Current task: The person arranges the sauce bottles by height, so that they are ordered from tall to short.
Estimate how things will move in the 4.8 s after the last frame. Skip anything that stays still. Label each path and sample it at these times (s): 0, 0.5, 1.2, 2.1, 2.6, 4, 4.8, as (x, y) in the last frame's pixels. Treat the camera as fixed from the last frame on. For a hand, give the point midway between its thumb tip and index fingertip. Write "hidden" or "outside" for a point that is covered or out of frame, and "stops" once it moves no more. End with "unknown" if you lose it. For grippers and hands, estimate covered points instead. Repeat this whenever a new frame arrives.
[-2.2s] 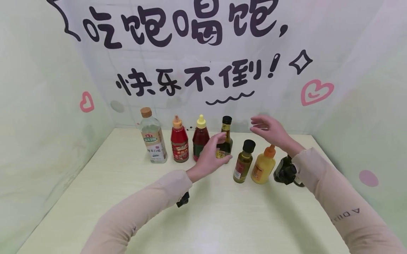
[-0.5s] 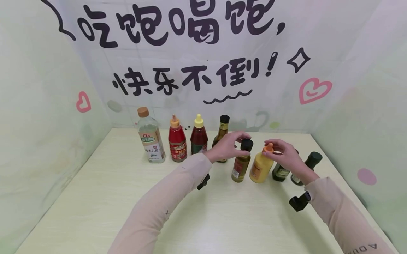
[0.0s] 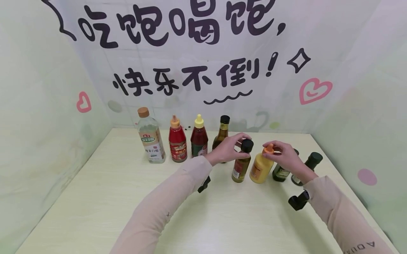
small oil bottle with black cap and red label: (241, 163) (241, 163) (241, 163) (242, 153) (243, 149) (240, 146) (239, 146)
left hand: (252, 148) (252, 148) (253, 148) (251, 136) (252, 132) (249, 129) (248, 129)

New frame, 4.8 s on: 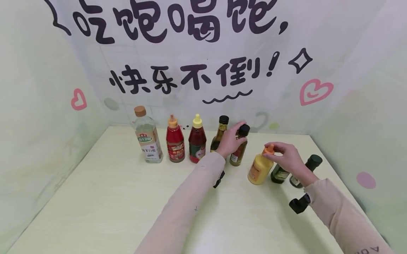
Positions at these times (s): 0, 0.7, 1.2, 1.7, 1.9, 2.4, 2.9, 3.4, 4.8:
yellow squeeze bottle with orange cap: (261, 167) (261, 155) (259, 152) (260, 152) stops
left hand: (248, 130) (247, 130) (246, 130) (247, 131) (247, 131) (248, 134) (253, 135) (267, 144) (295, 157)
right hand: (265, 151) (265, 139) (263, 136) (264, 136) (265, 135) (266, 133) (275, 132) (289, 133) (312, 155)

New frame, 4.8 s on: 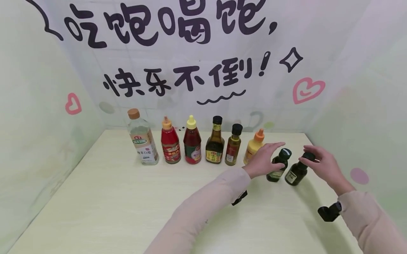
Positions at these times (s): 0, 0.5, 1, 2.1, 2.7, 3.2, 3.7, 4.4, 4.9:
square dark green olive oil bottle: (278, 167) (278, 167) (278, 166) (279, 167) (277, 166) (276, 164) (276, 156) (276, 153) (276, 152)
left hand: (287, 155) (288, 152) (292, 155) (292, 158) (288, 157) (286, 155) (287, 146) (287, 141) (287, 140)

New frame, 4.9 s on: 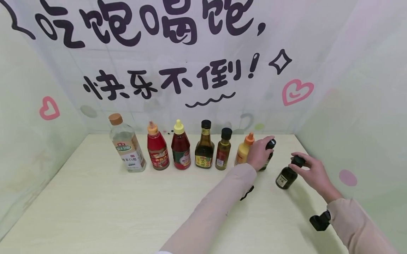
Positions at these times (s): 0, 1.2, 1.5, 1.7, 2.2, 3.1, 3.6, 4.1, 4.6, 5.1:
round dark bottle with white-edged label: (287, 175) (288, 175) (287, 174) (288, 174) (288, 173) (288, 162) (284, 159) (281, 159) stops
left hand: (277, 143) (274, 143) (275, 144) (275, 145) (276, 145) (276, 145) (275, 145) (274, 147) (275, 150) (273, 153)
right hand: (293, 161) (293, 160) (294, 159) (294, 159) (296, 158) (295, 145) (290, 142) (287, 141) stops

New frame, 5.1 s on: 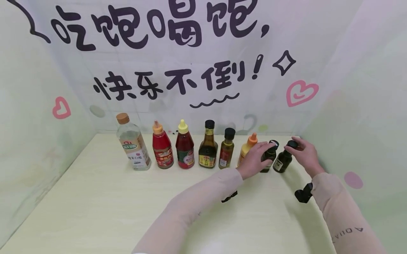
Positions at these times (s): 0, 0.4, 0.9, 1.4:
left hand: (276, 153) (269, 159) (246, 161) (213, 157)

